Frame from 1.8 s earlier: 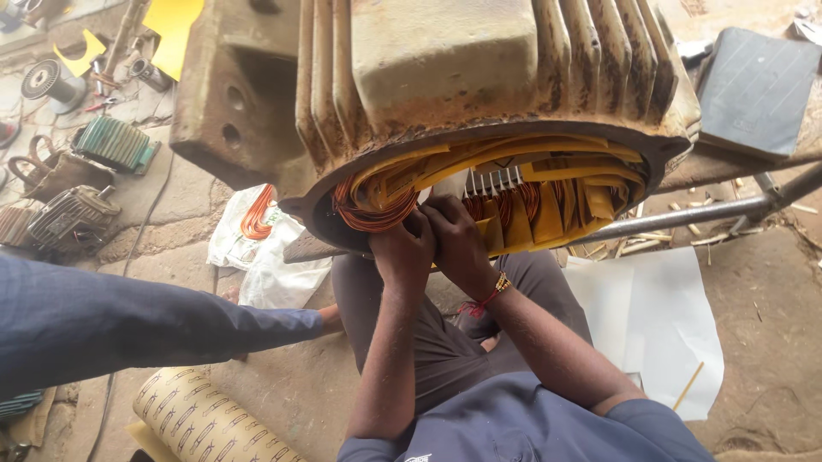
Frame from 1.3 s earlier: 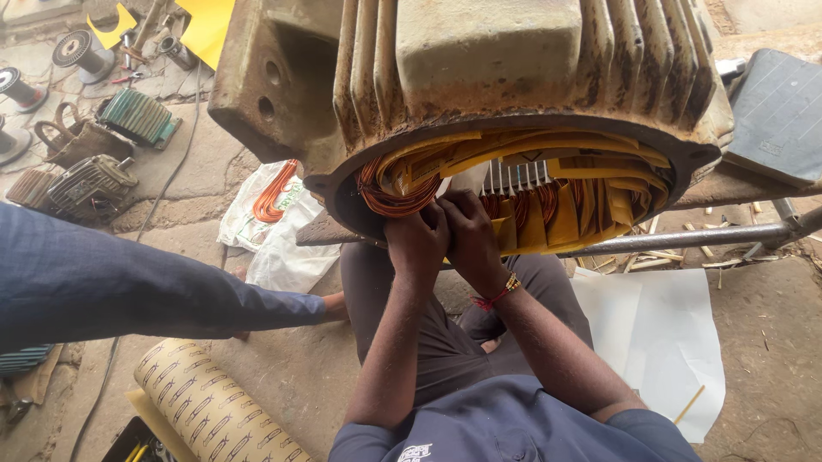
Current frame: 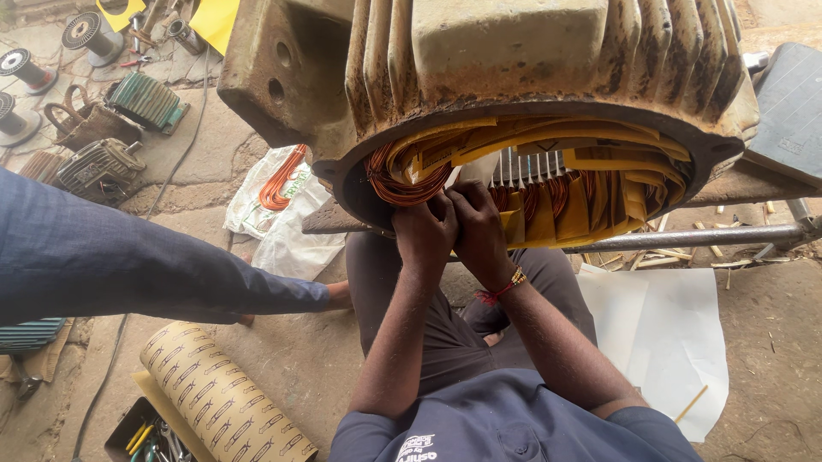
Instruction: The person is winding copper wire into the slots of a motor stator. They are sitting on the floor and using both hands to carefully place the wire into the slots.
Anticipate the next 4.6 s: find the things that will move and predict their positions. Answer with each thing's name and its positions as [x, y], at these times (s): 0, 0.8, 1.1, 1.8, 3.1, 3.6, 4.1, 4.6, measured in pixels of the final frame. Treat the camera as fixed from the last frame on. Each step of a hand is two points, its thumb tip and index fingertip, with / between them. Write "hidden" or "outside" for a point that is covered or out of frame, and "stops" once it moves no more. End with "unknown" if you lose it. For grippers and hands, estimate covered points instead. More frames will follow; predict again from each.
left hand: [444, 192]/[435, 189] [445, 196]/[435, 193] [450, 196]/[436, 191] [448, 197]/[437, 193] [449, 204]/[434, 193] [440, 184]/[429, 172] [439, 172]/[434, 177] [446, 150]/[438, 146]
right hand: [439, 211]/[442, 191] [441, 211]/[443, 190] [443, 210]/[445, 189] [452, 217]/[449, 203] [449, 221]/[447, 204] [444, 195]/[436, 176] [443, 189]/[443, 171] [446, 167]/[449, 153]

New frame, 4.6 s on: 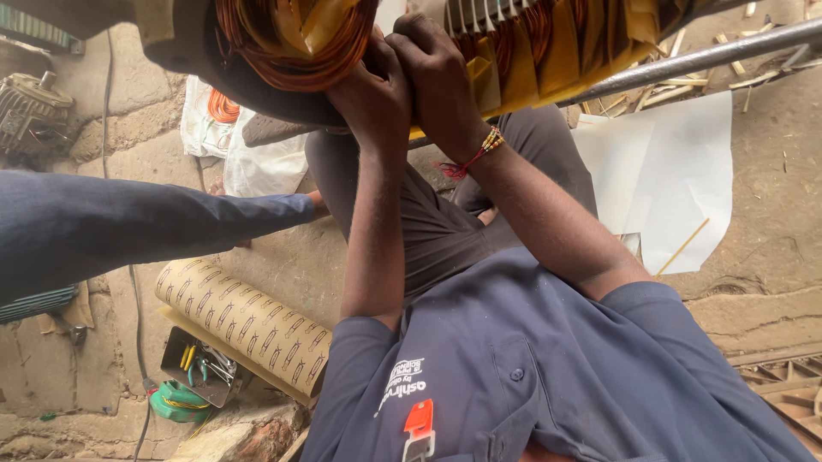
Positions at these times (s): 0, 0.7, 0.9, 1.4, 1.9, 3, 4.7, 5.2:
copper wire coil: hidden hidden [400, 104] [397, 105] [398, 102] [411, 98] [416, 90] [418, 89]
left hand: [381, 37]/[370, 33] [398, 77]/[397, 53] [386, 60]/[379, 54] [389, 68]/[384, 70] [387, 83]/[383, 79] [387, 79]/[392, 67] [389, 78]/[395, 41] [392, 77]/[393, 44]
right hand: [386, 63]/[386, 41] [398, 74]/[401, 54] [410, 71]/[402, 50] [409, 66]/[403, 56] [409, 69]/[404, 57] [415, 81]/[410, 61] [421, 64]/[412, 48] unknown

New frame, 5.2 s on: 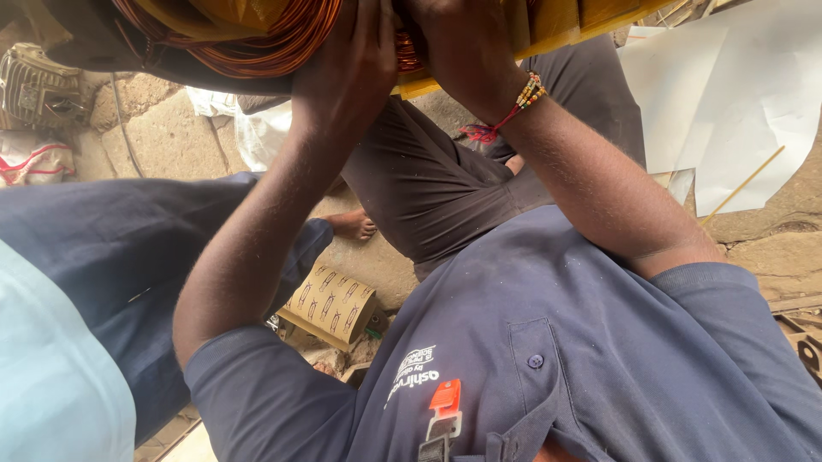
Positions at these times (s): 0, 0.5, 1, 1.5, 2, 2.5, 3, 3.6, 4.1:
copper wire coil: [406, 50] [407, 55] [408, 67] [405, 66] [401, 79] [397, 65] [398, 69] [402, 77] [362, 50]
left hand: [372, 38]/outside [373, 25]/[371, 3] [381, 31]/outside [379, 61]/[378, 16] [370, 67]/[375, 30] [367, 45]/[366, 11] [370, 43]/[362, 20] [381, 59]/[375, 17] [430, 104]/[439, 59]

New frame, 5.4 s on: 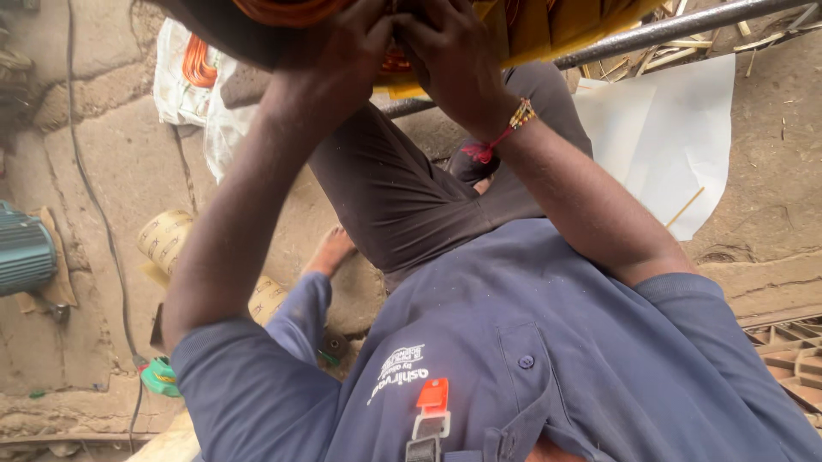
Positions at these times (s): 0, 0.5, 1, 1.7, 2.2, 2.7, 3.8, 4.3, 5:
copper wire coil: [396, 60] [393, 66] [402, 70] [411, 59] [412, 57] [414, 56] [409, 61] [411, 56] [404, 57]
left hand: [369, 43]/[379, 28] [364, 41]/[374, 14] [375, 11]/outside [376, 16]/outside [379, 18]/outside [381, 14]/outside [386, 44]/[390, 24] [385, 51]/[386, 31] [373, 18]/[372, 5]
right hand: [401, 32]/[394, 19] [401, 31]/[395, 14] [417, 5]/outside [408, 14]/outside [411, 10]/outside [415, 14]/outside [414, 37]/[413, 25] [421, 38]/[413, 17] [408, 15]/outside

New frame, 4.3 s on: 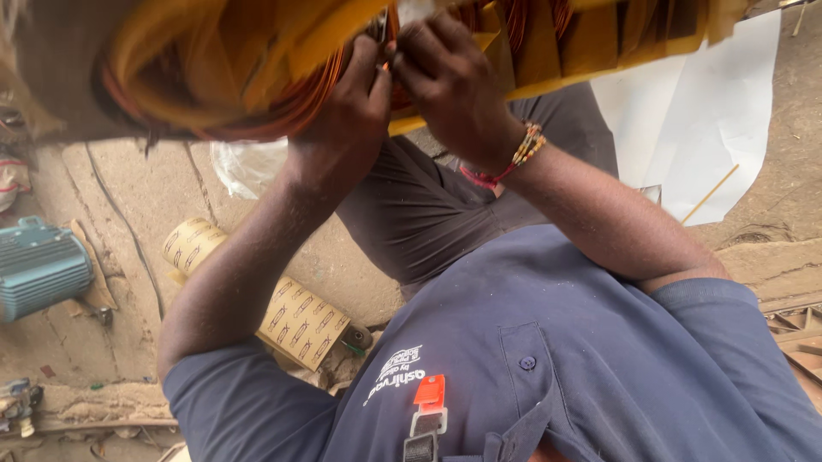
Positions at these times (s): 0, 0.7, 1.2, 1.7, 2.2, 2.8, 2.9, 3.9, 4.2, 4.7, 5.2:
copper wire coil: [398, 90] [392, 89] [392, 81] [392, 84] [393, 80] [390, 87] [388, 95] [394, 77] [395, 73] [399, 69] [399, 68]
left hand: [371, 86]/[371, 67] [357, 51]/[355, 39] [361, 53]/[357, 25] [362, 55]/[363, 30] [364, 52]/[366, 25] [368, 78]/[370, 50] [365, 85]/[368, 59] [366, 36]/[360, 17] [361, 43]/[360, 21] [368, 45]/[363, 21] [364, 33]/[360, 14]
right hand: [406, 72]/[396, 52] [392, 48]/[380, 28] [382, 43]/[379, 32] [391, 48]/[375, 29] [392, 47]/[376, 25] [391, 63]/[385, 49] [391, 70]/[389, 58] [406, 32]/[386, 10] [392, 33]/[375, 13] [391, 30]/[380, 15] [403, 28]/[386, 9]

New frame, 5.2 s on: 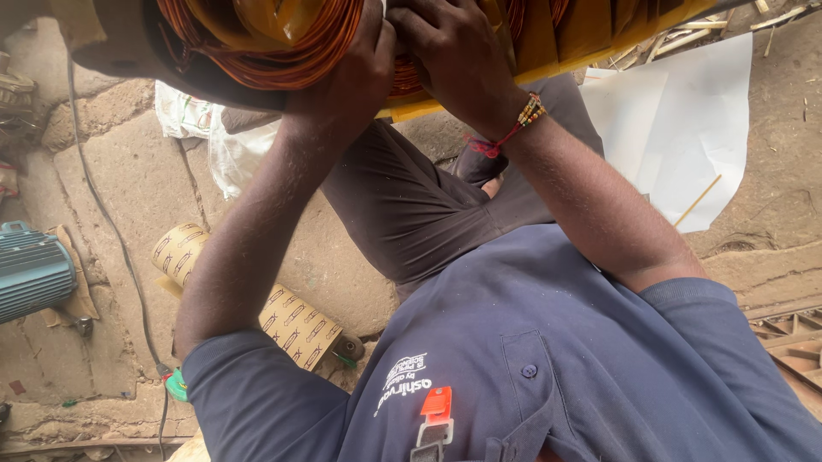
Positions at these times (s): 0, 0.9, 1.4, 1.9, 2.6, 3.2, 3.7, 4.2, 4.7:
copper wire coil: [405, 76] [409, 73] [411, 80] [418, 97] [427, 77] [449, 61] [432, 65] [376, 69] hidden
left hand: [370, 41]/[367, 22] [384, 40]/[384, 25] [383, 69]/[384, 53] [381, 78]/[376, 62] [402, 59]/[394, 48] [403, 35]/[394, 29] [402, 65]/[401, 32] [527, 178]/[557, 163] [530, 134]/[518, 92]
right hand: [409, 36]/[393, 17] [415, 35]/[401, 14] [417, 57]/[413, 45] [438, 76]/[425, 65] [441, 69]/[443, 50] [467, 71]/[452, 35] [441, 70]/[425, 20] [424, 70]/[417, 64] unknown

